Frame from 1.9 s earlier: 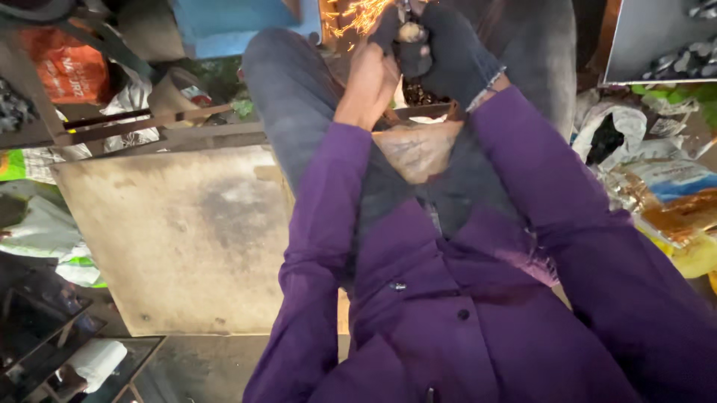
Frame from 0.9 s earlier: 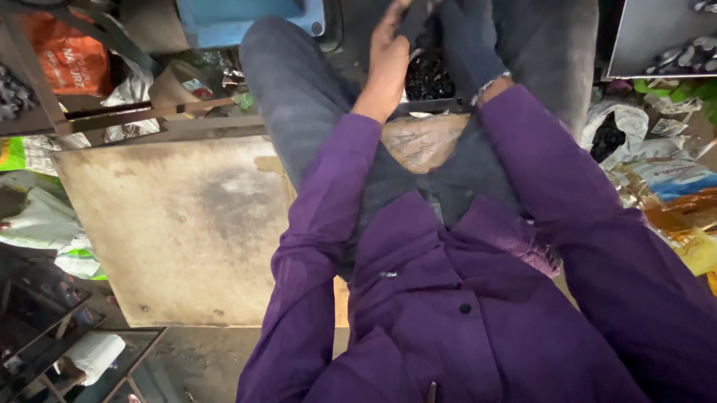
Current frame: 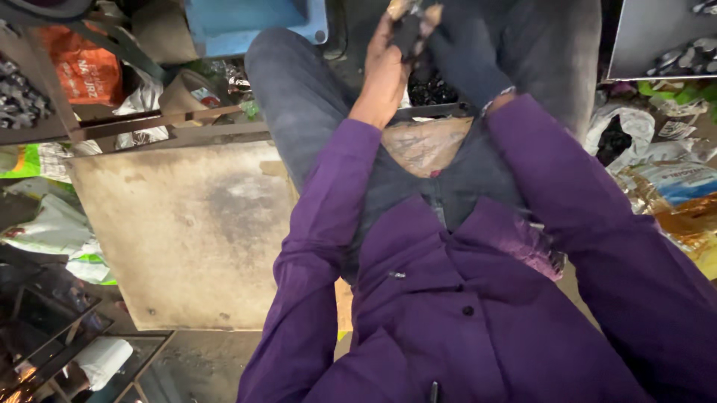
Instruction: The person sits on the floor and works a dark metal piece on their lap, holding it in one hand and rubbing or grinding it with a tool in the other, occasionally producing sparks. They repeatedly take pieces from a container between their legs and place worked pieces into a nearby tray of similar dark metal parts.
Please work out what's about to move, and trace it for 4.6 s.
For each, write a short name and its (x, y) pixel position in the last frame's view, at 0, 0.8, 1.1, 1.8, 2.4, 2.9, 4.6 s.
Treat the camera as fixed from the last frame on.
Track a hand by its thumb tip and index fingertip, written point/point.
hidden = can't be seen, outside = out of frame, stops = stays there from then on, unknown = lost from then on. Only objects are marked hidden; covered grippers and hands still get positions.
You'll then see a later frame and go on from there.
small dark metal piece: hidden hidden outside (413, 24) (422, 13) (417, 27) hidden
left hand: (406, 27)/(404, 1) (411, 94)/(423, 48) (402, 66)/(403, 19) (395, 18)/(408, 2) (400, 31)/outside (396, 36)/(401, 5) (411, 41)/(415, 17)

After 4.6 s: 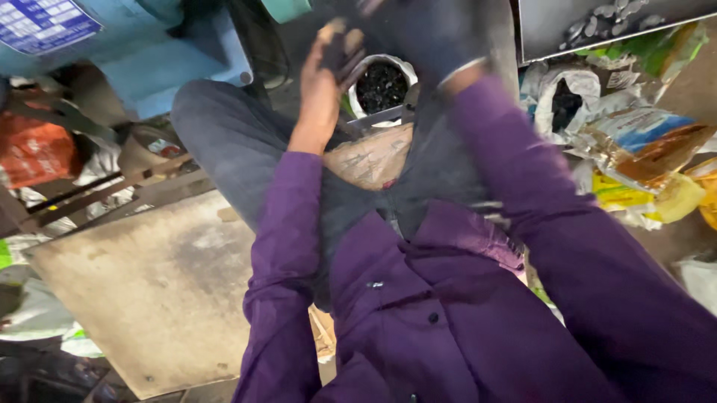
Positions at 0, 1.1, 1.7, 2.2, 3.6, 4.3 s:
small dark metal piece: hidden (337, 62) (348, 60) (355, 39) hidden hidden
left hand: (338, 60)/(336, 36) (318, 57)/(320, 42) (332, 57)/(328, 26) (339, 37)/(344, 24) (337, 72)/(334, 36) (313, 37)/(324, 26)
right hand: (361, 32)/(375, 17) (347, 60)/(349, 50) (347, 40)/(348, 53) (350, 49)/(353, 36) (364, 9)/(371, 19) (334, 23)/(339, 30)

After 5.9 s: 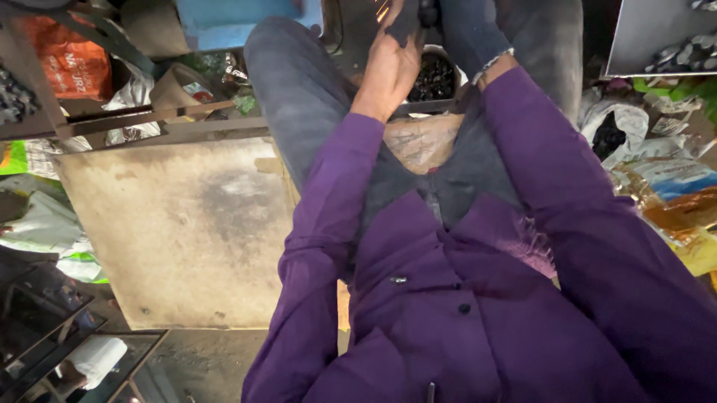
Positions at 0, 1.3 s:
left hand: (404, 9)/outside (409, 51)/(412, 23)
right hand: outside/(425, 1) (423, 45)/(416, 37)

